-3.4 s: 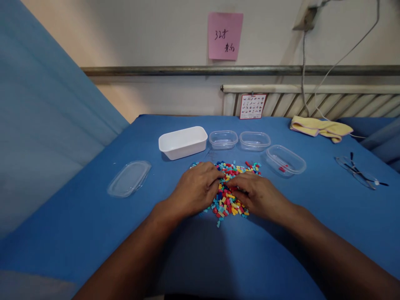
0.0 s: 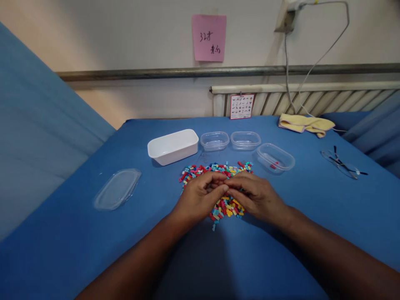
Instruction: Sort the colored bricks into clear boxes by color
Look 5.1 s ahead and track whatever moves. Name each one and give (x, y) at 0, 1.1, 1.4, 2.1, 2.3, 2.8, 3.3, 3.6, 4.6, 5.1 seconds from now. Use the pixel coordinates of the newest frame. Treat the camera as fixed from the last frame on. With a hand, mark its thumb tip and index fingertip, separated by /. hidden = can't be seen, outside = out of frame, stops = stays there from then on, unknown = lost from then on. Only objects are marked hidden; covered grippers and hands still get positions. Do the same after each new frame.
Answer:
small red brick: (226, 184) (277, 150) (273, 153) hidden hidden hidden hidden hidden hidden hidden
left hand: (229, 188)/(229, 182) (217, 170)/(222, 171) (232, 183)/(234, 183) (214, 181)/(218, 184) (215, 181)/(218, 184) (213, 180)/(215, 180) (222, 195)/(224, 201) (212, 187)/(213, 192) (202, 186)/(202, 189) (202, 186)/(202, 190)
right hand: (229, 193)/(222, 187) (279, 152)/(277, 151) (278, 154)/(275, 152) (285, 149)/(279, 144) (263, 163)/(255, 159) (250, 176)/(246, 175) (249, 177)/(245, 176) (245, 186)/(240, 186) (228, 186)/(223, 189) (226, 186)/(223, 185)

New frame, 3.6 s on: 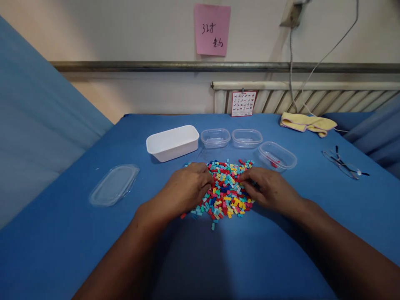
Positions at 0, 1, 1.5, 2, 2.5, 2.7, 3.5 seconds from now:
left hand: (212, 185)/(213, 190) (202, 184)/(202, 186) (201, 184)/(202, 187) (203, 184)/(204, 186) (205, 184)/(207, 183) (213, 181)/(216, 179) (227, 177)/(232, 178)
right hand: (245, 185)/(240, 184) (228, 184)/(223, 187) (226, 184)/(223, 183) (228, 184)/(223, 183) (231, 188)/(222, 186) (228, 186)/(223, 183) (231, 178)/(226, 175)

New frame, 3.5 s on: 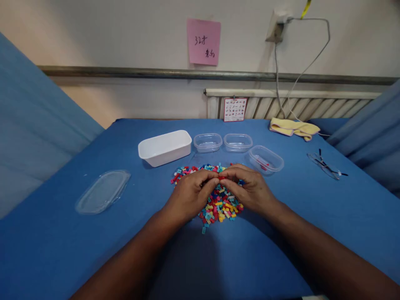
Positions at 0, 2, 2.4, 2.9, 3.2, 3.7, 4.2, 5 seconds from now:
small red brick: hidden hidden hidden hidden hidden (189, 172) (202, 174) hidden
right hand: (223, 182)/(218, 179) (266, 154)/(265, 152) (272, 155)/(270, 152) (261, 161)/(257, 157) (245, 176)/(239, 178) (242, 179)/(237, 179) (244, 179)/(243, 181) (269, 155)/(265, 153)

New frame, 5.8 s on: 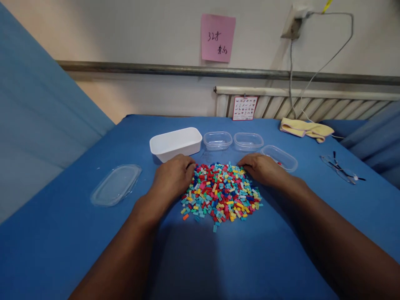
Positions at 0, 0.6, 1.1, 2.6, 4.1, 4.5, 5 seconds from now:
left hand: (193, 166)/(194, 167) (238, 189)/(238, 181) (230, 186)/(232, 187) (206, 189)/(205, 192) (213, 196)/(211, 198) (197, 169)/(197, 172) (207, 186)/(208, 183)
right hand: (244, 167)/(237, 169) (234, 186)/(235, 181) (240, 182)/(235, 178) (261, 203)/(258, 203) (244, 195)/(239, 196) (255, 181)/(249, 181) (274, 164)/(270, 160)

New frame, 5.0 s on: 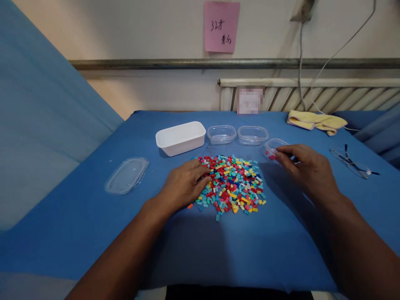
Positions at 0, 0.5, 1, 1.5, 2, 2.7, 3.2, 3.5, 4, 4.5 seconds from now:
small red brick: hidden hidden hidden hidden hidden hidden hidden hidden (230, 183) (276, 148)
left hand: (208, 177)/(210, 174) (208, 178)/(209, 180) (210, 179)/(213, 179) (209, 177)/(213, 177) (213, 180)/(218, 178) (214, 181)/(217, 182) (212, 180)/(218, 178) (213, 177)/(217, 175) (227, 184)/(225, 184) (216, 174)/(218, 173)
right hand: (276, 156)/(273, 153) (251, 187)/(247, 187) (241, 204)/(236, 202) (243, 196)/(241, 198) (247, 171)/(244, 175) (292, 149)/(292, 148) (284, 153)/(281, 152) (287, 149)/(282, 146) (235, 191)/(230, 184) (278, 154)/(275, 150)

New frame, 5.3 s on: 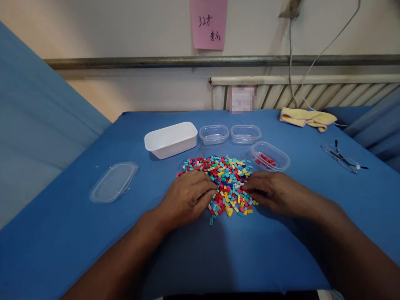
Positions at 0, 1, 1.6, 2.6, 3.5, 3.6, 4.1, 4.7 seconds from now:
left hand: (215, 191)/(219, 193) (208, 185)/(212, 184) (209, 184)/(212, 183) (209, 184)/(213, 184) stops
right hand: (250, 194)/(242, 196) (270, 159)/(265, 155) (274, 152)/(271, 147) (255, 182)/(250, 183) (253, 183)/(245, 183) (254, 183)/(246, 184) (245, 181)/(240, 181) (246, 182)/(239, 181)

